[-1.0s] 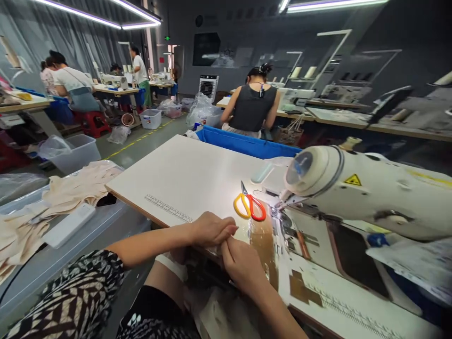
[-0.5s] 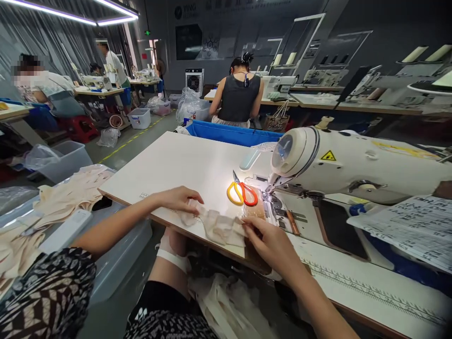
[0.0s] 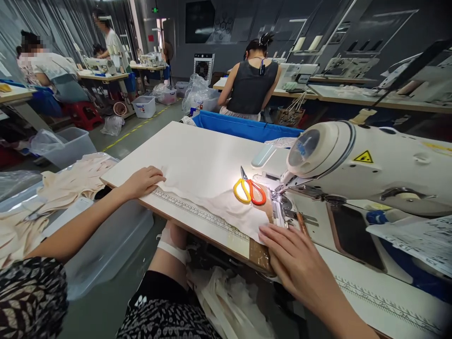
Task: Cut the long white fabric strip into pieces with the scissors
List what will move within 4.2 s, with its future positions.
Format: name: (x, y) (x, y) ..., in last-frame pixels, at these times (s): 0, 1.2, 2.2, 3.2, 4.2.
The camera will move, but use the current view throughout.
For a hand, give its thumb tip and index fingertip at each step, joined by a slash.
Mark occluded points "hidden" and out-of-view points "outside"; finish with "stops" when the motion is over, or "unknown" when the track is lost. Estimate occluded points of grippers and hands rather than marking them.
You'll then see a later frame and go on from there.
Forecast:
long white fabric strip: (212, 207) (185, 198) (176, 195) (178, 196) (192, 207)
left hand: (157, 182)/(165, 178) (140, 186)/(142, 178) (122, 175)/(124, 164) (115, 176)/(115, 166) (120, 177)/(121, 166)
right hand: (273, 247)/(257, 235) (175, 196)/(166, 173) (150, 174)/(142, 151) (141, 172)/(136, 152) (190, 236)/(193, 203)

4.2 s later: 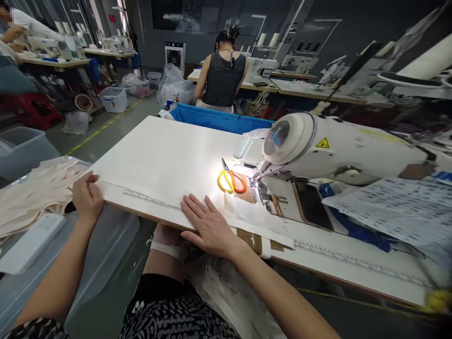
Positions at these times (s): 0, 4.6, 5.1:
long white fabric strip: (180, 204) (216, 223) (217, 222)
right hand: (182, 234)/(181, 200) (292, 260)/(285, 240) (305, 259)/(299, 242)

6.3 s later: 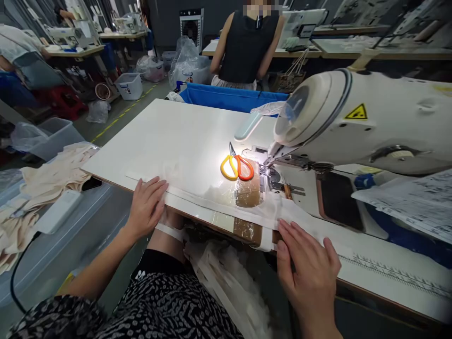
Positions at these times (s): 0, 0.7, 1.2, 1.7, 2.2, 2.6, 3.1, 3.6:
long white fabric strip: (215, 204) (217, 204) (217, 203) (215, 210) (171, 228) (206, 257) hidden hidden
left hand: (160, 199)/(168, 185) (165, 199)/(171, 185) (165, 200)/(171, 186) (162, 207)/(165, 195) (130, 212)/(133, 208) (168, 239)/(174, 230) (213, 282)/(209, 291) (203, 240)/(199, 252)
right hand: (280, 243)/(276, 226) (275, 241)/(272, 225) (272, 240)/(271, 223) (276, 240)/(270, 227) (210, 258)/(204, 250) (234, 280)/(233, 277) (237, 278)/(234, 284) (239, 279)/(235, 274)

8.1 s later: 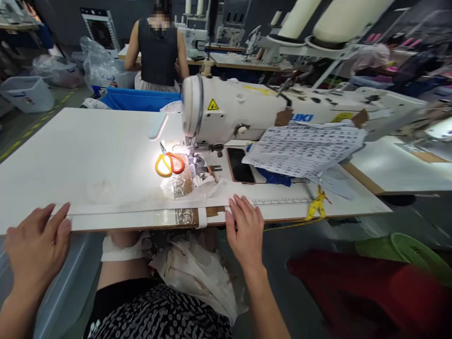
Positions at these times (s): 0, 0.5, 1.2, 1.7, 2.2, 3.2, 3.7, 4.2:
long white fabric strip: (148, 201) (160, 200) (161, 200) (164, 200) (166, 201) (174, 199) stops
yellow and white tape measure: (316, 205) (316, 205) (316, 205) (316, 205) (316, 205) (272, 226) (149, 279) (52, 279)
left hand: (72, 220)/(73, 200) (69, 219)/(71, 202) (73, 219)/(74, 202) (91, 221)/(94, 201) (87, 219)/(87, 202) (204, 276)/(208, 240) (150, 293)/(153, 292) (71, 273)/(76, 272)
right hand: (231, 214)/(229, 201) (228, 214)/(230, 198) (223, 219)/(225, 199) (223, 218)/(221, 201) (237, 217)/(235, 203) (240, 249)/(241, 262) unknown

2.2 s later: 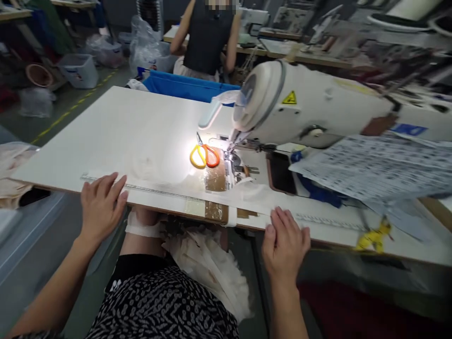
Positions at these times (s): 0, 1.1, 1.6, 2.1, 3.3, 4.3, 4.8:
long white fabric strip: (198, 193) (213, 195) stops
yellow and white tape measure: (373, 239) (318, 247) (181, 263) (110, 240) (125, 177) stops
left hand: (124, 194)/(125, 178) (227, 275)/(235, 241) (174, 274)/(175, 274) (114, 238)/(117, 238) (88, 169)/(87, 169) (90, 172)/(91, 172) (89, 172)/(90, 173)
right hand: (272, 227)/(271, 211) (268, 260)/(264, 272) unknown

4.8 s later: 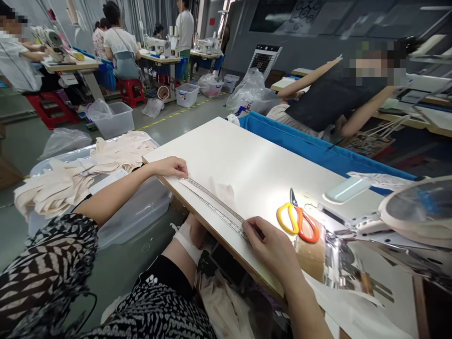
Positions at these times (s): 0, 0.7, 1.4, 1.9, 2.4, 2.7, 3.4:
yellow and white tape measure: (219, 202) (220, 202) (242, 220) (257, 233) (265, 238) (274, 242) (306, 277)
left hand: (187, 177)/(184, 178) (188, 177)/(185, 177) (238, 218)/(234, 216) (239, 217)/(233, 217) (240, 218)/(234, 218) (267, 240)/(266, 234) (273, 244)/(266, 245)
right hand: (246, 224)/(246, 230) (247, 223)/(247, 228) (249, 224)/(246, 226) (277, 245)/(273, 248) (282, 250)/(278, 253) (281, 249)/(277, 253) (343, 308)/(333, 309)

